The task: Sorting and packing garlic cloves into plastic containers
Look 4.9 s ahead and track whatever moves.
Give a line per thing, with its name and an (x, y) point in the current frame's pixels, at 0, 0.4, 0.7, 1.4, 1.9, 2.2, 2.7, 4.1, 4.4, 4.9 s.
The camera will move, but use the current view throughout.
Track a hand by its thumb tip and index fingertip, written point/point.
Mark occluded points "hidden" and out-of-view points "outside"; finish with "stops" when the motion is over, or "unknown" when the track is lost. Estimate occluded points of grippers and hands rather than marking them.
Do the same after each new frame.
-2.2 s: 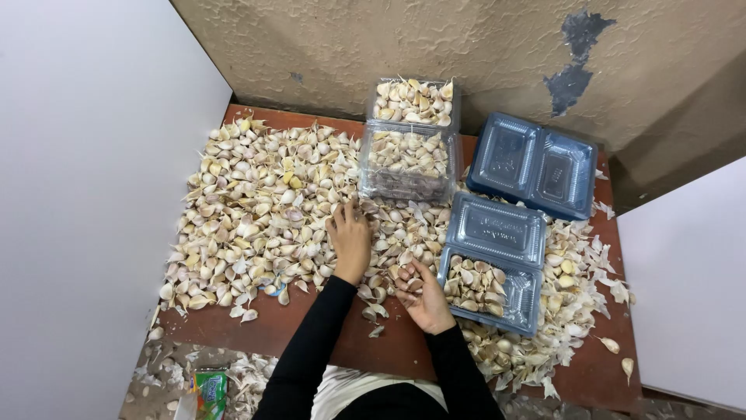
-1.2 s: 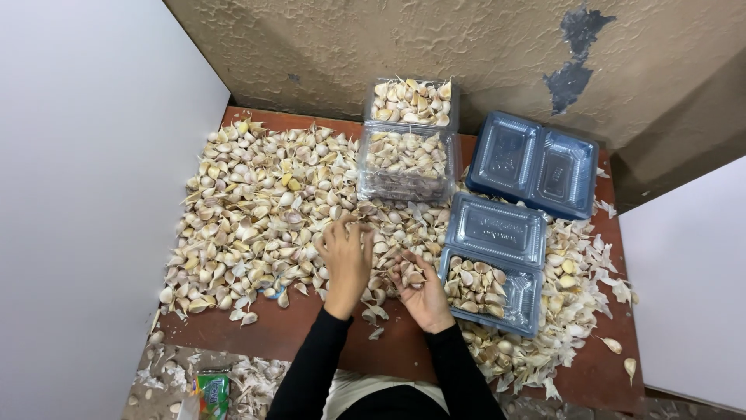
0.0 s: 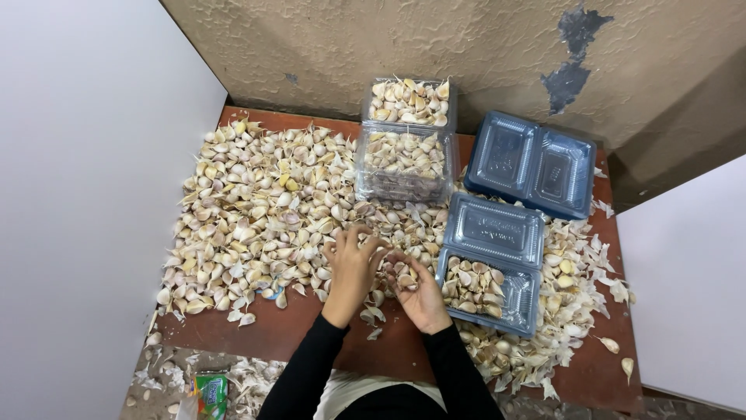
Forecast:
handful of garlic cloves: (404, 278) (409, 279) (415, 277) (415, 280) (412, 281) (414, 280) (413, 280) (412, 280) (411, 280) (420, 274)
left hand: (385, 251)/(383, 249) (381, 223)/(361, 198) (404, 268)/(406, 236) (367, 229)/(370, 222) (388, 232)/(390, 219) (400, 237)/(400, 219) (387, 256)/(388, 247) (401, 255)/(389, 242) (395, 249)/(383, 243) (388, 238)/(394, 236)
right hand: (415, 259)/(400, 255) (415, 256)/(405, 261) (419, 257)/(412, 263) (421, 259)/(414, 266) (417, 261)/(411, 267) (418, 259)/(411, 265) (416, 260)/(410, 266) (416, 258)/(411, 265) (415, 258)/(408, 262) (428, 254)/(416, 255)

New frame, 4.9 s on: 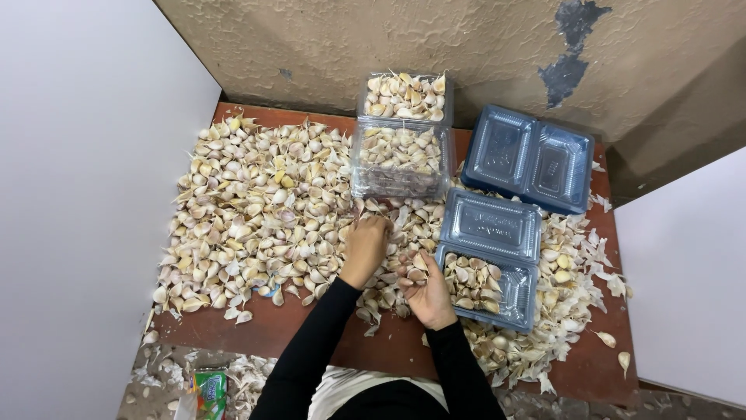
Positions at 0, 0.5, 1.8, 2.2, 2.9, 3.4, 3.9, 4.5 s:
handful of garlic cloves: (416, 272) (413, 273) (411, 276) (411, 276) (388, 285) (377, 279) (393, 280) (392, 282)
left hand: (384, 236)/(390, 235) (391, 244)/(388, 230) (392, 237)/(386, 214) (351, 254)/(355, 241) (321, 259)/(313, 253) (326, 257)/(328, 247) (347, 241)/(338, 227) (341, 247)/(331, 236)
right hand: (423, 252)/(412, 253) (418, 254)/(407, 258) (423, 254)/(406, 250) (422, 255)/(410, 253) (392, 266)/(382, 266) (380, 260)/(367, 260) (394, 260)/(385, 261) (395, 263)/(386, 261)

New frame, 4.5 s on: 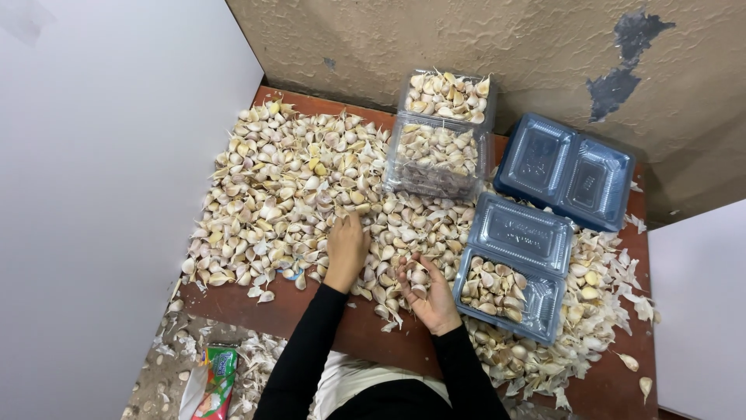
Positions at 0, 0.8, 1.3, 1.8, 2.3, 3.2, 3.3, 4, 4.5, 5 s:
left hand: (367, 238)/(359, 226) (363, 259)/(361, 250) (367, 246)/(358, 239) (373, 258)/(366, 252) (348, 258)/(330, 234) (369, 261)/(360, 254) (375, 258)/(368, 251) (378, 221)/(358, 198) (388, 241)/(396, 220) (341, 222)/(323, 200)

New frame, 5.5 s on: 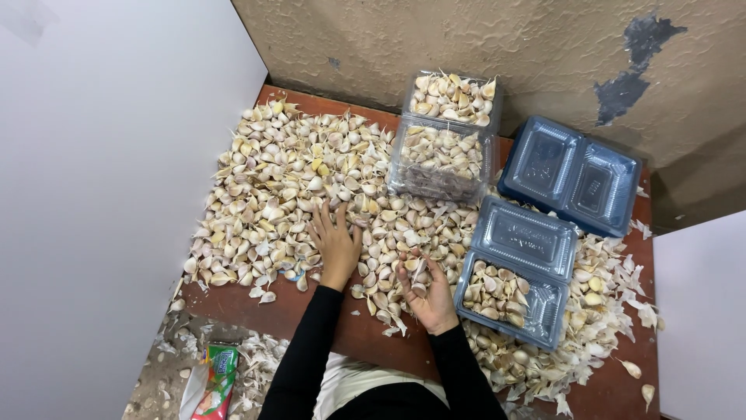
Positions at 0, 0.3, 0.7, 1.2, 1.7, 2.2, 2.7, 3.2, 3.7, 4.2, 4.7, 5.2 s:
left hand: (356, 229)/(344, 205) (357, 230)/(345, 206) (356, 233)/(347, 209) (352, 227)/(361, 221) (353, 227)/(359, 215) stops

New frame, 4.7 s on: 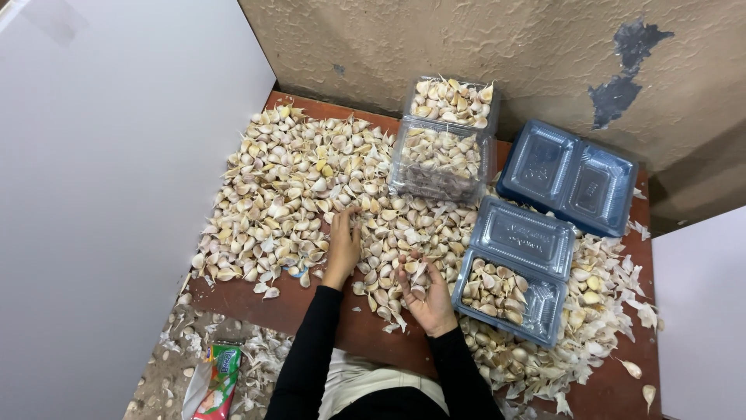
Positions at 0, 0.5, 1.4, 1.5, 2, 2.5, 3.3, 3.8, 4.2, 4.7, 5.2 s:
handful of garlic cloves: (415, 276) (417, 282) (413, 275) (412, 275) (403, 261) (409, 263) (471, 266) (559, 295) (554, 302) (536, 308) hidden
left hand: (359, 228)/(360, 209) (358, 228)/(360, 210) (364, 220)/(365, 217) (368, 220)/(371, 220) (388, 227)/(399, 232) (394, 240)/(405, 234) (457, 270)/(458, 247) (524, 295)/(531, 269) (530, 295)/(540, 273) (527, 291)/(539, 272) (480, 274)/(494, 256)
right hand: (423, 259)/(411, 257) (425, 264)/(412, 260) (421, 257)/(408, 250) (419, 257)/(406, 249) (411, 241)/(409, 259) (421, 245)/(405, 247) (489, 248)/(478, 240) (588, 287)/(572, 274) (594, 296)/(567, 284) (569, 285)/(549, 289) (548, 277)/(564, 273)

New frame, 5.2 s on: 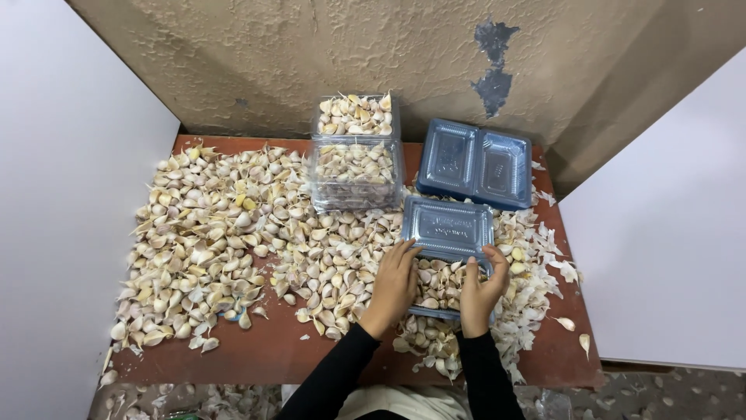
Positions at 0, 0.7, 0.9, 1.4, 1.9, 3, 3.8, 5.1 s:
a few garlic cloves: hidden hidden hidden hidden hidden (366, 266) (414, 272) (399, 271)
left hand: (413, 270)/(422, 250) (325, 250)/(325, 236) (339, 261)/(344, 255) (325, 259)/(323, 250) (358, 281)/(352, 262) (365, 254)/(362, 249) (372, 263)/(367, 247) (369, 267)/(367, 254)
right hand: (473, 258)/(485, 251) (402, 260)/(399, 248) (369, 263)/(361, 250) (355, 270)/(350, 256) (359, 265)/(354, 256) (374, 245)/(366, 250) (415, 239)/(424, 263) (401, 256)/(389, 254)

